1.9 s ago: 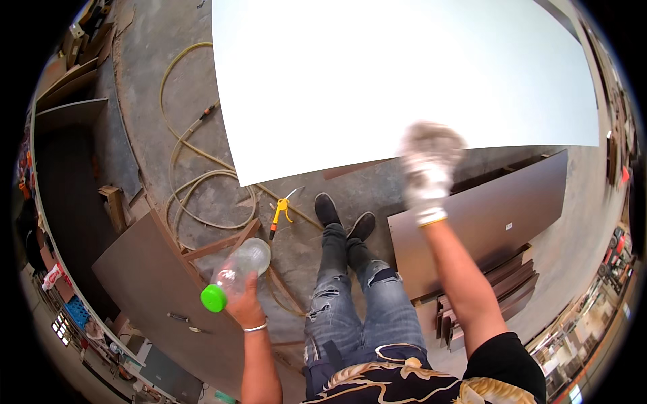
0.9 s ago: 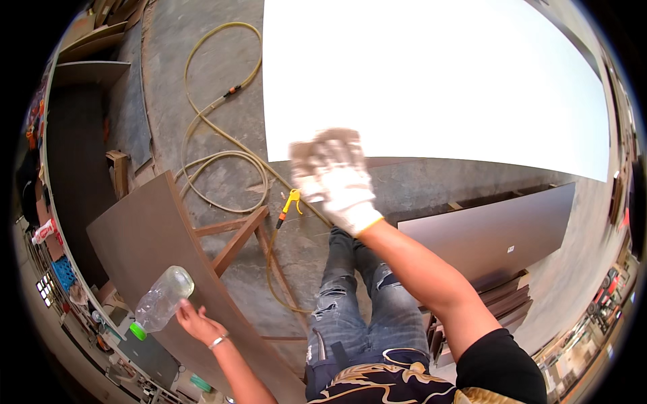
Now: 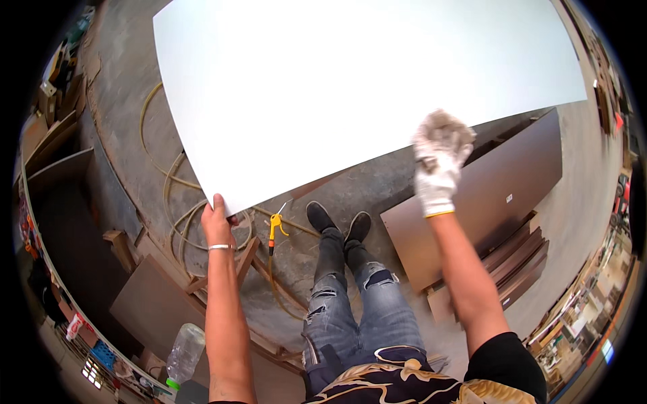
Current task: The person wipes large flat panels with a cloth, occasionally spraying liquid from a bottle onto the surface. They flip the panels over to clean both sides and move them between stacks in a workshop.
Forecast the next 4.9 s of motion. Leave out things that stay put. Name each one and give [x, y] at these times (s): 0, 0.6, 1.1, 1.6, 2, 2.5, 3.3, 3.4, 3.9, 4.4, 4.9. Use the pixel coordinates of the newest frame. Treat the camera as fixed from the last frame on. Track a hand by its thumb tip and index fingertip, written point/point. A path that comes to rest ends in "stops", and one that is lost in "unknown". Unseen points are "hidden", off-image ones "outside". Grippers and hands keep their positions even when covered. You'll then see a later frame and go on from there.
beige wiping cloth: [444, 136] [289, 177] [416, 146] [416, 150] [449, 136] [506, 83] [271, 144] [256, 186] [380, 155] [288, 188] [502, 122]
left hand: [214, 192]/[224, 199] [220, 193]/[229, 198] [213, 199]/[216, 203] [286, 218]/[254, 202] [318, 221]/[300, 185] [329, 220]/[310, 185] [377, 218]/[366, 190] [370, 241]/[360, 218] [344, 302]/[334, 294] [284, 347]/[265, 350] [197, 363]/[194, 366]
right hand: [402, 150]/[413, 119] [300, 193]/[294, 162] [408, 164]/[418, 135] [422, 163]/[417, 138] [455, 148]/[452, 126] [497, 92]/[499, 77] [290, 163]/[271, 146] [281, 208]/[258, 197] [381, 186]/[362, 167] [307, 213]/[286, 198] [490, 131]/[488, 116]

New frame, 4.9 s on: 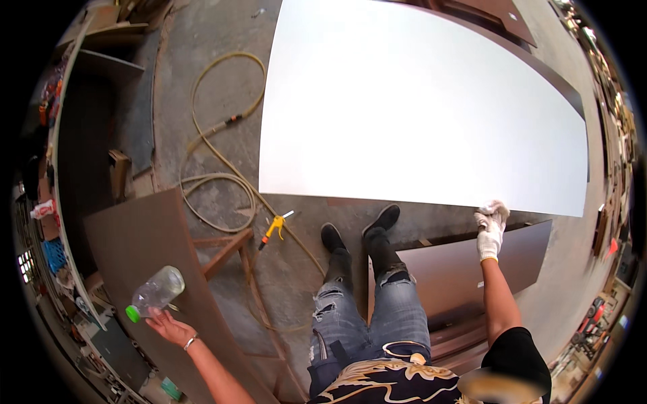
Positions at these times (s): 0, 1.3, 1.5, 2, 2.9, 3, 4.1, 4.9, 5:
clear plastic bottle with green cap: [157, 293] [522, 151] [524, 148] [538, 150] [574, 167] [576, 169] stops
beige wiping cloth: [492, 213] [544, 213] [536, 210] [480, 206] [570, 216] [568, 218] [569, 218] [573, 204] [574, 186]
left hand: [152, 312]/[144, 314] [500, 152]/[502, 124] [505, 148]/[504, 125] [522, 152]/[515, 130] [562, 169]/[560, 155] [564, 172]/[561, 158] [568, 171]/[564, 158] [562, 177]/[565, 167] [567, 179]/[565, 165]
right hand: [480, 217]/[483, 206] [536, 213]/[543, 208] [525, 210]/[534, 205] [476, 209]/[482, 206] [568, 217]/[569, 217] [566, 220]/[567, 220] [569, 216]/[569, 216] [573, 207]/[574, 204] [574, 192]/[575, 191]

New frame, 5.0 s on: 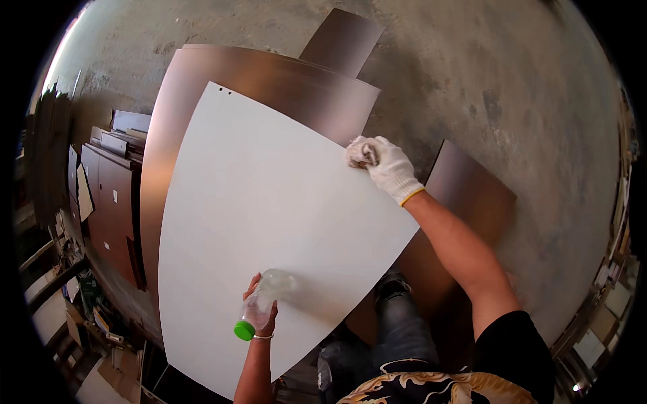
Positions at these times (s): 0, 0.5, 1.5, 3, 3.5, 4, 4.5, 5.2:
clear plastic bottle with green cap: [263, 301] [255, 300] [251, 296] [238, 285] stops
beige wiping cloth: [362, 153] [396, 190] [397, 179] [435, 218] [424, 205] [425, 200] [437, 177] [387, 191]
left hand: [277, 299]/[259, 283] [268, 303]/[248, 287] [260, 299]/[247, 281] [244, 289]/[238, 278] [244, 286]/[238, 276] [244, 285]/[243, 278] [243, 288]/[239, 278] [249, 288]/[244, 278]
right hand: [374, 161]/[374, 152] [406, 197]/[407, 194] [408, 189]/[409, 183] [425, 221]/[430, 215] [418, 205]/[422, 202] [417, 198]/[421, 194] [442, 169]/[440, 169] [385, 189]/[391, 181]

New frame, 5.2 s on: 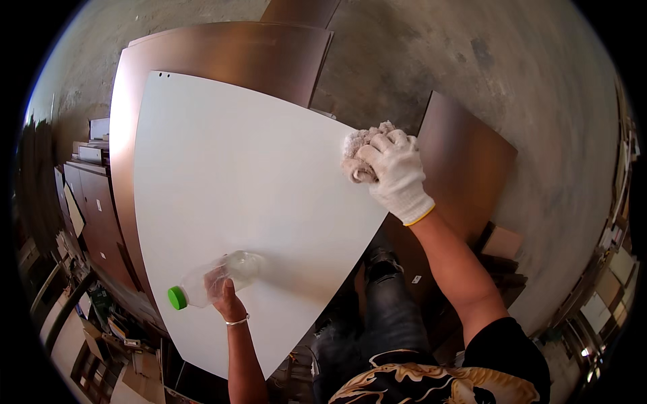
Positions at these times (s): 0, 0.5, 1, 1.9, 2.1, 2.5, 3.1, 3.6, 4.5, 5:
clear plastic bottle with green cap: [215, 279] [215, 249] [229, 216] [193, 205] [191, 231] [183, 240] [164, 261] stops
beige wiping cloth: [366, 153] [387, 143] [359, 157] [310, 176] [293, 181] [281, 204] [267, 91] [246, 82] [393, 145] [352, 130]
left hand: [227, 278]/[223, 266] [239, 251]/[216, 237] [229, 229]/[219, 209] [196, 206]/[198, 196] [193, 233]/[193, 225] [197, 241]/[176, 235] [211, 243]/[194, 256] [222, 240]/[203, 252] [220, 246]/[202, 257] [215, 245]/[196, 256]
right hand: [363, 151]/[369, 139] [387, 152]/[388, 143] [404, 138]/[370, 130] [337, 163]/[302, 168] [310, 166]/[285, 172] [316, 181]/[291, 180] [246, 123]/[248, 87] [230, 109]/[230, 79] [381, 166]/[392, 133] [329, 153]/[338, 121]

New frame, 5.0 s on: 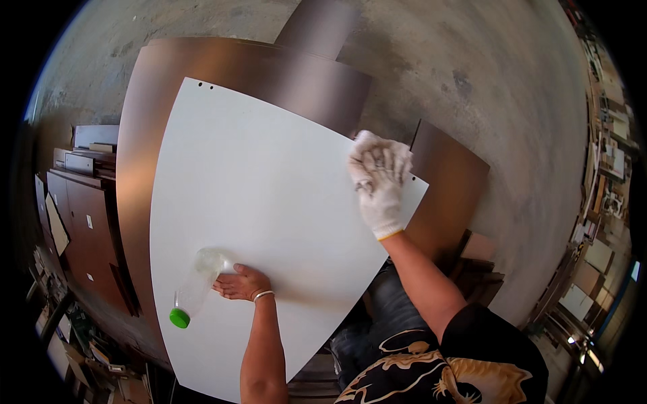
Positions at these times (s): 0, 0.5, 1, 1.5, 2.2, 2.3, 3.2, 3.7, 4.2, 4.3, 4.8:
clear plastic bottle with green cap: [199, 285] [199, 285] [199, 285] [199, 285] [199, 285] [199, 285] [199, 285] [199, 285] [199, 285] [201, 284] [198, 339]
beige wiping cloth: [379, 160] [398, 208] [316, 151] [273, 83] [215, 79] [219, 72] [270, 139] [168, 162] [173, 186] [178, 146] [163, 208]
left hand: [233, 264]/[212, 277] [232, 264]/[210, 277] [248, 263]/[225, 274] [262, 249]/[237, 259] [269, 250]/[242, 257] [271, 250]/[244, 258] [258, 258]/[234, 268] [260, 252]/[234, 260] [252, 254]/[222, 271] [240, 256]/[207, 273] [219, 309]/[205, 320]
right hand: [359, 178]/[367, 151] [380, 227]/[388, 200] [302, 175]/[297, 145] [269, 105]/[260, 83] [218, 87]/[216, 74] [220, 94]/[212, 76] [275, 166]/[257, 144] [174, 182]/[160, 168] [185, 202]/[173, 194] [184, 159]/[173, 151] [173, 220]/[160, 214]

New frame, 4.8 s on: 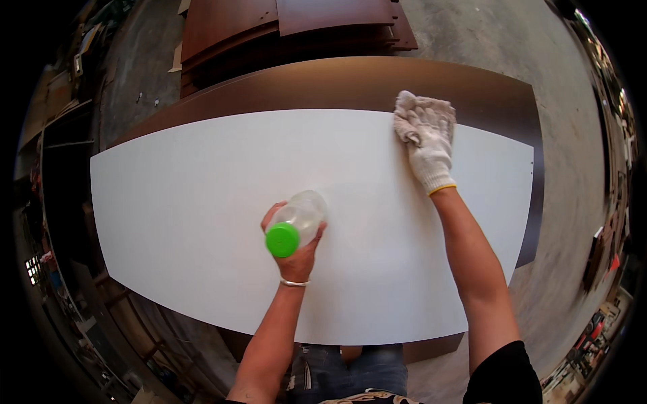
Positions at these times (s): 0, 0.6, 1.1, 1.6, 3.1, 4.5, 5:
clear plastic bottle with green cap: [296, 222] [188, 221] [192, 218] [193, 217] [141, 234] [131, 230] [130, 230]
beige wiping cloth: [425, 118] [453, 126] [439, 123] [504, 137] [206, 118] [254, 121] [140, 137]
left hand: [323, 223]/[288, 206] [218, 220]/[190, 209] [221, 217]/[197, 202] [217, 215]/[198, 196] [171, 231]/[155, 222] [160, 226]/[142, 218] [168, 224]/[152, 213]
right hand: [411, 132]/[411, 111] [424, 130]/[424, 111] [417, 128]/[420, 112] [475, 135]/[479, 118] [199, 136]/[197, 119] [240, 138]/[247, 115] [134, 156]/[137, 143]

